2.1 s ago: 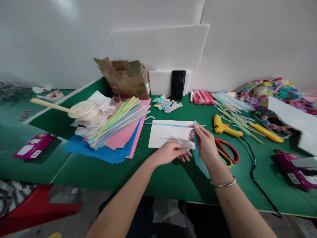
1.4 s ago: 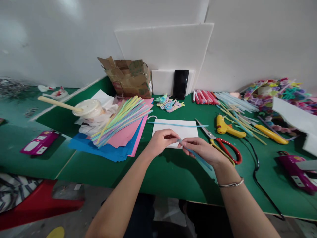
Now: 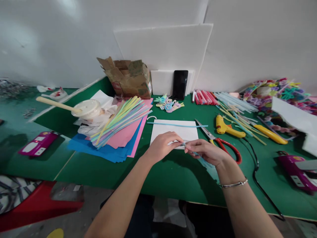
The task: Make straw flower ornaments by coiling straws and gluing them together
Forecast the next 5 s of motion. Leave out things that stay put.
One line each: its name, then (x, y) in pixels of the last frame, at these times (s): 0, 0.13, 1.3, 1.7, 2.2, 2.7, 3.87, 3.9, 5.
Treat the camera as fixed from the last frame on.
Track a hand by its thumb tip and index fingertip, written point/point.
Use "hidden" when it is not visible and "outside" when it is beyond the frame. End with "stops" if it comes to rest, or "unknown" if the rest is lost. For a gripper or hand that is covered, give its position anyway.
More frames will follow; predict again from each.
light blue straws (pair): (196, 155) (196, 155) (186, 141) (181, 139) (193, 149) (181, 140) (179, 138) stops
left hand: (182, 143)/(184, 146) (181, 144)/(183, 146) (177, 139)/(178, 142) (173, 138)/(174, 142) (178, 136)/(182, 137) (173, 138)/(173, 142) (171, 137)/(172, 141) (172, 136)/(173, 140) (170, 134)/(170, 140)
right hand: (186, 147)/(186, 153) (185, 148)/(186, 153) (182, 142)/(184, 143) (183, 138)/(181, 142) (185, 142)/(191, 146) (184, 140)/(182, 142) stops

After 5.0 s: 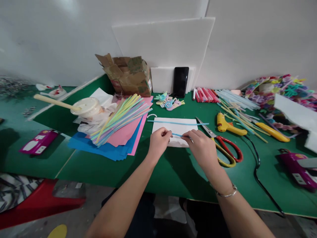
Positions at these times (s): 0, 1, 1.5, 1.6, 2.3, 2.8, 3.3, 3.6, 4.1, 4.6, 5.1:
light blue straws (pair): (180, 136) (184, 137) (183, 135) (186, 137) (181, 136) (184, 139) (188, 154) (193, 158) (188, 153) (177, 139) (180, 145)
left hand: (170, 132)/(170, 139) (174, 134)/(174, 138) (174, 131)/(176, 134) (176, 131)/(179, 129) (173, 131)/(171, 136) (172, 125)/(176, 127) (178, 130)/(177, 134) (177, 136)/(173, 140) (178, 130)/(177, 134) (167, 133)/(165, 137) (172, 125)/(175, 128)
right hand: (184, 136)/(183, 139) (185, 139)/(186, 141) (184, 138)/(184, 136) (184, 138)/(185, 136) (184, 139)/(183, 138) (179, 140)/(183, 139) (183, 150)/(186, 150) (189, 154)/(187, 155) (182, 149)/(184, 148) (182, 142)/(178, 142) (176, 142)/(179, 143)

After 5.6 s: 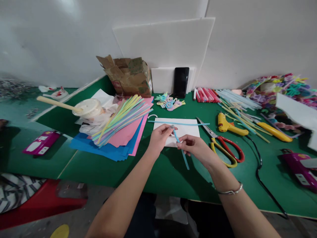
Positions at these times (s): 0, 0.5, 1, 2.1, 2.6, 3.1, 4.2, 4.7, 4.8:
light blue straws (pair): (179, 143) (176, 142) (181, 147) (179, 142) (182, 151) (176, 138) (180, 147) (175, 136) (176, 137)
left hand: (173, 127)/(174, 132) (171, 128)/(173, 132) (171, 124)/(172, 128) (170, 123)/(173, 126) (173, 127)/(171, 131) (167, 128)/(166, 134) (171, 126)/(170, 128) (164, 127)/(164, 131) (165, 126)/(166, 129)
right hand: (175, 144)/(178, 143) (175, 146)/(175, 145) (178, 146)/(177, 144) (175, 145)/(179, 146) (178, 149)/(180, 150) (180, 143)/(180, 145) (178, 148)/(181, 151) (181, 141)/(181, 145) (177, 142)/(180, 146)

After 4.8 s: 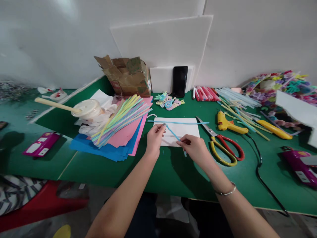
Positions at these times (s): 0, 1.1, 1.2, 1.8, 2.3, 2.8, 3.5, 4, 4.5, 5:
light blue straws (pair): (176, 136) (173, 138) (174, 139) (176, 146) (174, 142) (171, 138) (173, 139) (170, 137) (172, 139) (172, 141)
left hand: (165, 125)/(166, 129) (164, 126)/(163, 131) (165, 126)/(164, 130) (165, 121)/(166, 125) (167, 123)/(166, 129) (162, 123)/(161, 130) (164, 123)/(163, 127) (161, 125)/(160, 128) (159, 120)/(163, 118) (158, 118)/(160, 120)
right hand: (177, 142)/(180, 146) (177, 144)/(178, 146) (177, 144)/(178, 147) (176, 150)/(177, 153) (170, 149)/(176, 151) (175, 145)/(176, 148) (171, 146)/(174, 150) (172, 146)/(176, 149) (174, 145)/(173, 149) (174, 147)/(175, 152)

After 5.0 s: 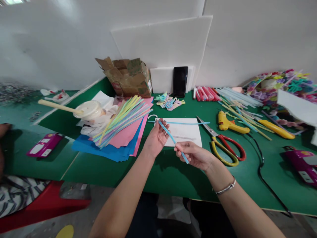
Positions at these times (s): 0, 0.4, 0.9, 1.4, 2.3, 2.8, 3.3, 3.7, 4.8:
light blue straws (pair): (173, 141) (171, 142) (167, 136) (169, 139) (169, 142) (170, 142) (170, 142) (169, 143) (166, 136)
left hand: (158, 118)/(161, 120) (161, 118)/(161, 125) (156, 122)/(156, 128) (154, 117)/(162, 118) (157, 119)/(161, 121) (156, 118)/(160, 121) (156, 118)/(159, 122) (157, 117)/(158, 124) (154, 125)/(155, 129)

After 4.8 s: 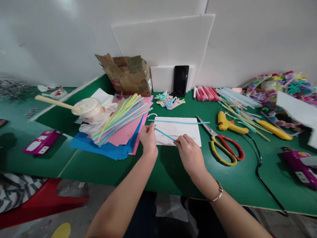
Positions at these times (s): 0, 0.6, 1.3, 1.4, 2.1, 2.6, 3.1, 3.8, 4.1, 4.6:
light blue straws (pair): (166, 135) (177, 132) (174, 137) (174, 137) (164, 135) (172, 134) (169, 136) (169, 138) stops
left hand: (153, 124)/(154, 128) (160, 118)/(165, 120) (158, 117)/(158, 120) (158, 117)/(158, 121) (150, 124)/(152, 128) (156, 117)/(161, 117) (153, 117)/(157, 113) (154, 117)/(154, 120) stops
right hand: (177, 142)/(176, 147) (181, 143)/(185, 147) (181, 147)/(180, 151) (181, 148)/(180, 150) (177, 144)/(175, 148) (172, 146)/(179, 149) (176, 149)/(179, 152) (179, 151)/(181, 153) (177, 147)/(180, 153) (176, 149)/(178, 153)

